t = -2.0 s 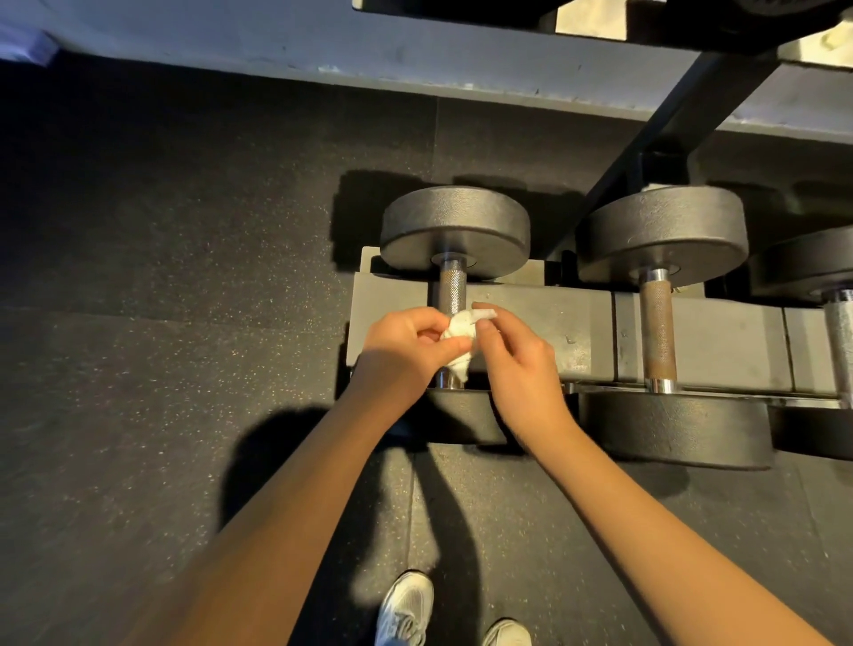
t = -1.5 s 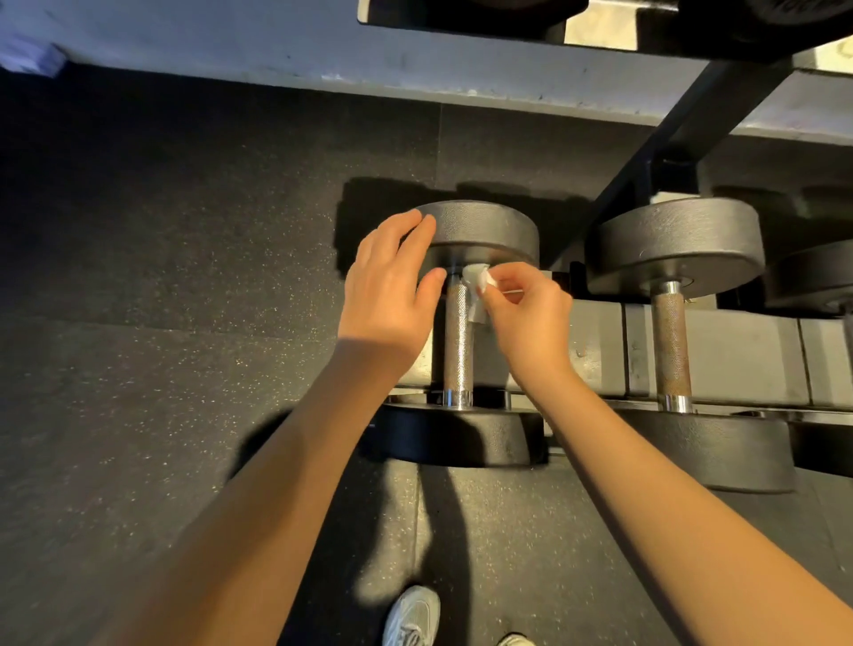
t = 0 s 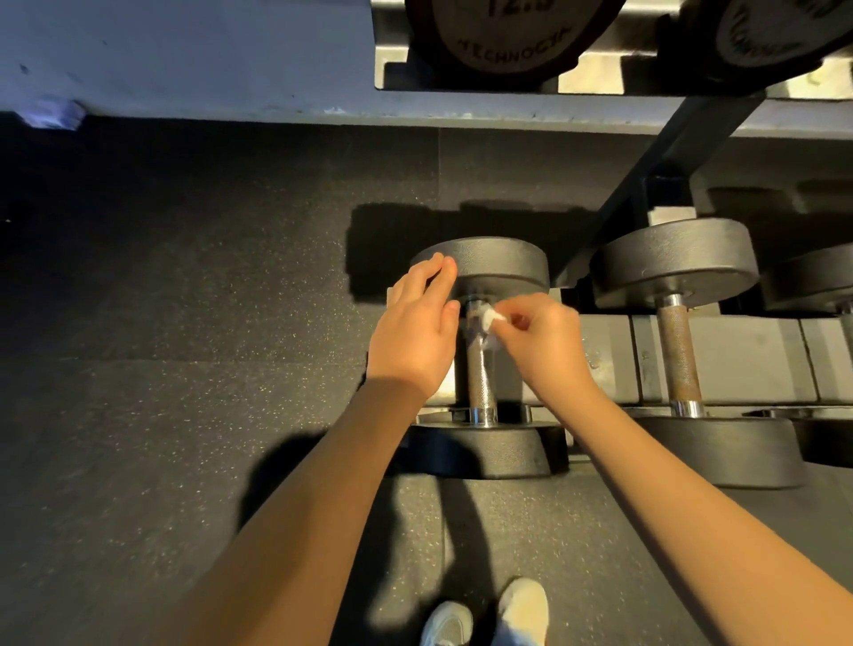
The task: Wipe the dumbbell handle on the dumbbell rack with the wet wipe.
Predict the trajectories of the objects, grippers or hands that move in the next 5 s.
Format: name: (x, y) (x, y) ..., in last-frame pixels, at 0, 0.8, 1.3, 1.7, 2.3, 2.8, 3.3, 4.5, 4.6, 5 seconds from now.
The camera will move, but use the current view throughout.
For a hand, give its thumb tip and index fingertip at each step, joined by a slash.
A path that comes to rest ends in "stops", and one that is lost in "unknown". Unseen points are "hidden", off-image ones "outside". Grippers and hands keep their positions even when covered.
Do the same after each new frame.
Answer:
crumpled white wet wipe: (489, 321) (502, 358) outside outside outside outside outside outside outside outside
left hand: (448, 295)/(447, 248) (454, 278)/(447, 252) outside outside outside outside outside outside outside outside
right hand: (490, 320)/(484, 316) (510, 355)/(502, 351) outside outside outside outside outside outside outside outside

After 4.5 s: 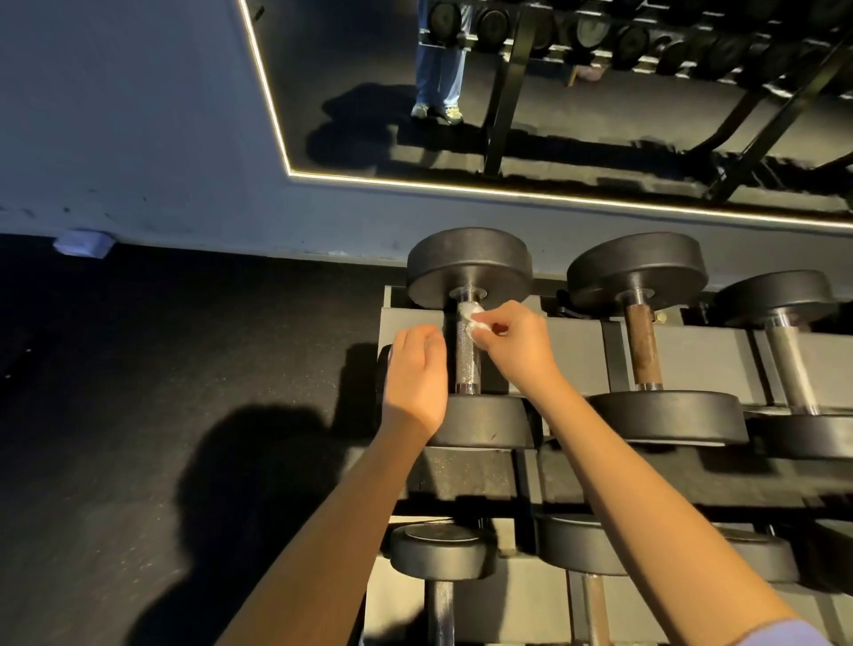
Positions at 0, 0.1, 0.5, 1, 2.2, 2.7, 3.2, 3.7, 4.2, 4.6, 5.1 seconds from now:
crumpled white wet wipe: (472, 317) (472, 348) (475, 313) (469, 325) (456, 304) (455, 327) (463, 342) (455, 316) (461, 319) (467, 365) (452, 360)
left hand: (434, 330)/(450, 339) (434, 331)/(448, 337) (435, 330)/(449, 336) (430, 332)/(443, 351) (421, 335)/(438, 354) (423, 340)/(436, 343) (468, 345)/(466, 331) (449, 313)/(442, 301) (462, 315)/(458, 307) (471, 356)/(464, 358) (454, 374)/(450, 376)
right hand: (474, 326)/(471, 321) (477, 362)/(473, 352) (475, 320)/(474, 317) (475, 332)/(473, 324) (478, 327)/(462, 315) (476, 342)/(461, 334) (468, 348)/(466, 333) (495, 329)/(491, 320) (499, 330)/(489, 331) (503, 331)/(494, 329) (505, 333)/(494, 329)

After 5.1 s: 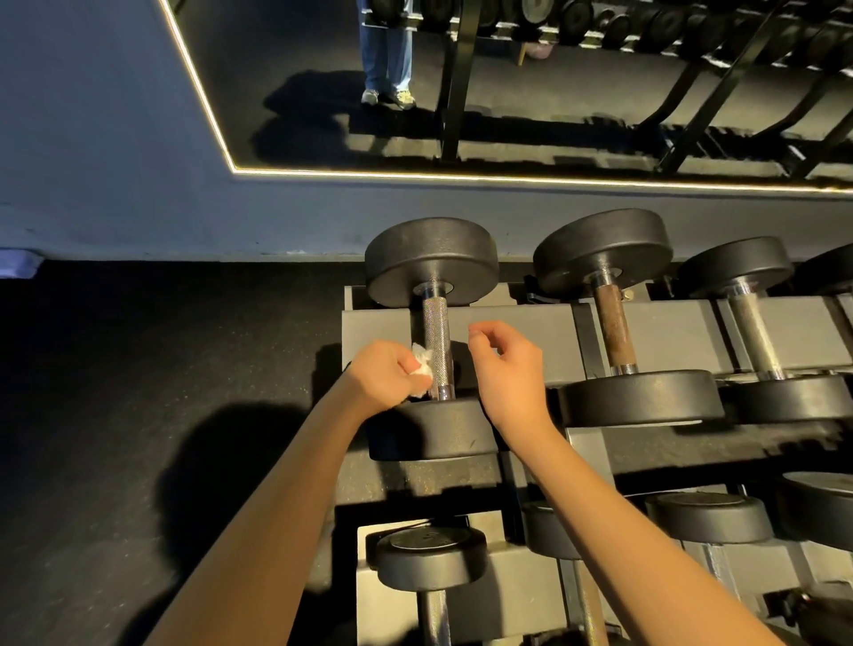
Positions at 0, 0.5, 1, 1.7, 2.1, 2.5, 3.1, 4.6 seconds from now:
crumpled white wet wipe: (421, 362) (422, 342) (428, 338) (419, 326) (427, 354) (438, 344) (434, 336) (437, 319)
left hand: (425, 377)/(421, 380) (426, 350)/(427, 353) (426, 340)/(424, 349) (415, 324)/(414, 327) (423, 351)/(420, 351) (437, 342)/(431, 347) (430, 341)/(425, 348) (406, 335)/(409, 344)
right hand: (475, 329)/(463, 325) (478, 332)/(465, 332) (478, 334)/(464, 336) (479, 333)/(467, 326) (483, 332)/(480, 315) (482, 333)/(477, 320) (483, 334)/(471, 328) (439, 324)/(447, 332)

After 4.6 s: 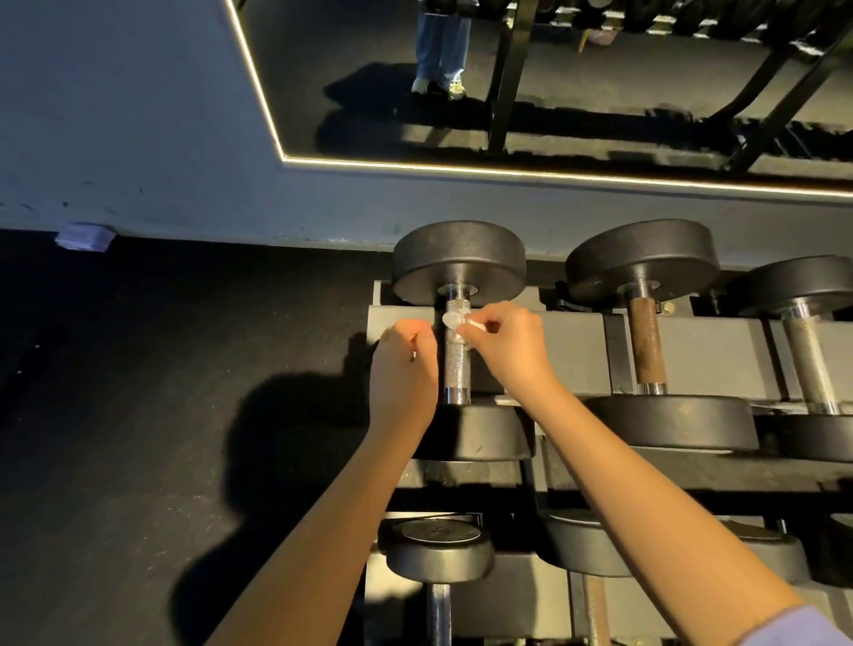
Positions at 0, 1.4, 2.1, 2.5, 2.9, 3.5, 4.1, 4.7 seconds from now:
crumpled white wet wipe: (458, 321) (561, 353) (683, 324) (657, 307) (660, 298) (648, 312) (648, 346) (639, 327)
left hand: (425, 335)/(429, 343) (474, 338)/(477, 362) (652, 349)/(626, 338) (577, 355)/(551, 347) (554, 366)/(561, 319) stops
right hand: (460, 326)/(467, 334) (560, 345)/(556, 358) (698, 322)/(689, 316) (664, 304)/(659, 303) (665, 301)/(660, 300) (653, 310)/(653, 307) (643, 359)/(656, 358) (647, 328)/(648, 327)

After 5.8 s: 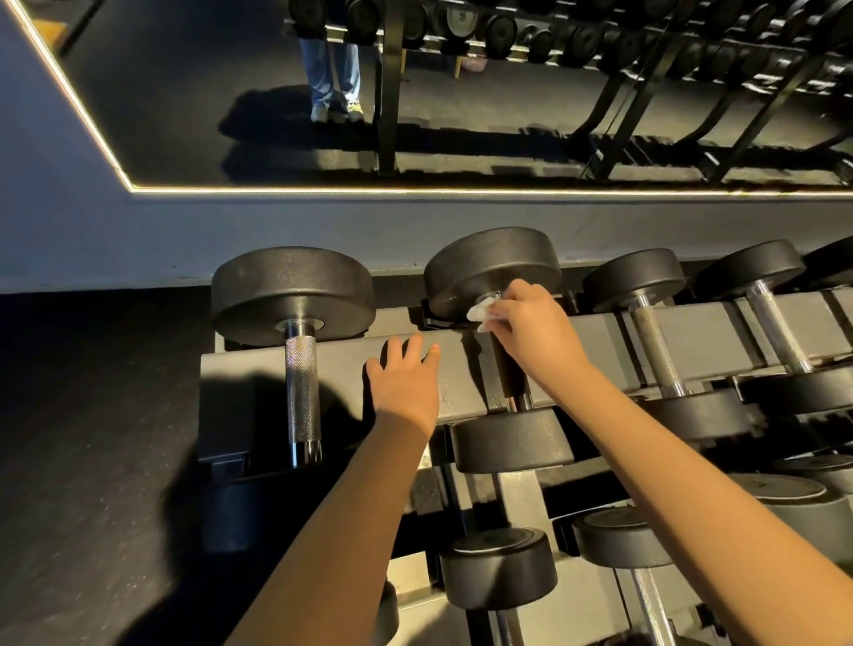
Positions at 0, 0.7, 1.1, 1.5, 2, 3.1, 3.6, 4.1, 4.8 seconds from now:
crumpled white wet wipe: (482, 313) (512, 346) (514, 356) (510, 343) (515, 371) (492, 316) (505, 344) (512, 357) (513, 314)
right hand: (495, 315)/(492, 313) (518, 352)/(521, 356) (514, 373)/(519, 372) (510, 354)/(514, 353) (511, 382)/(522, 377) (509, 318)/(504, 318) (513, 347)/(516, 354) (508, 367)/(516, 366) (510, 321)/(514, 320)

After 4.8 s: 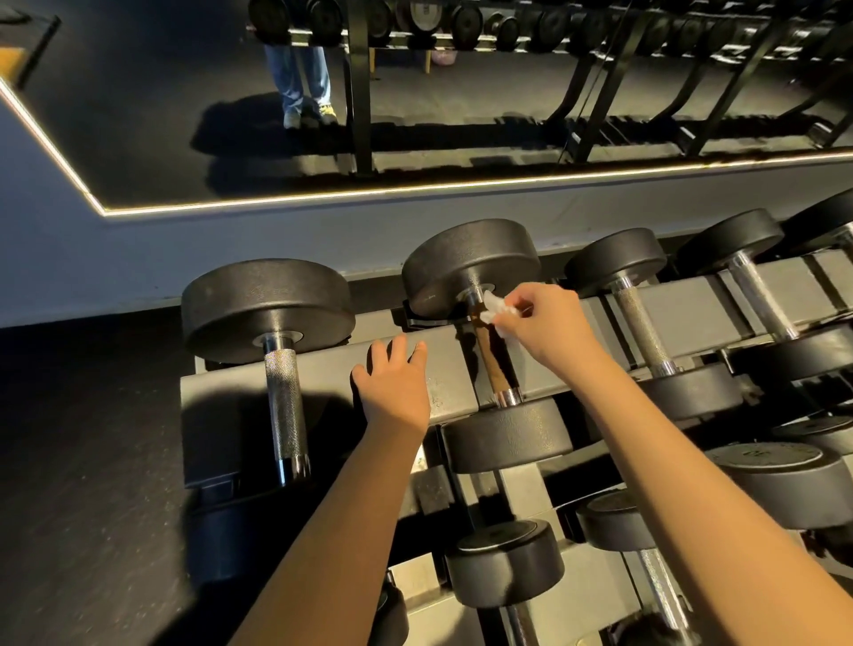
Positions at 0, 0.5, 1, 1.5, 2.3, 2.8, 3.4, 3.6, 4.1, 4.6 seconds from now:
crumpled white wet wipe: (494, 308) (463, 303) (477, 333) (481, 308) (514, 339) (574, 402) (608, 554) (617, 623) outside (520, 625)
left hand: (425, 395)/(418, 330) (424, 397)/(417, 331) (423, 398)/(418, 333) (423, 396)/(419, 332) (440, 390)/(428, 346) (495, 432)/(493, 386) (523, 533)/(517, 472) (532, 594)/(523, 538) (499, 629)/(499, 576) (507, 632)/(500, 575)
right hand: (492, 315)/(497, 314) (463, 301)/(479, 305) (482, 335)/(490, 340) (487, 312)/(493, 321) (519, 345)/(521, 357) (573, 409)/(572, 408) (598, 558)/(600, 560) (610, 623)/(610, 631) (550, 642)/(550, 640) (529, 631)/(532, 645)

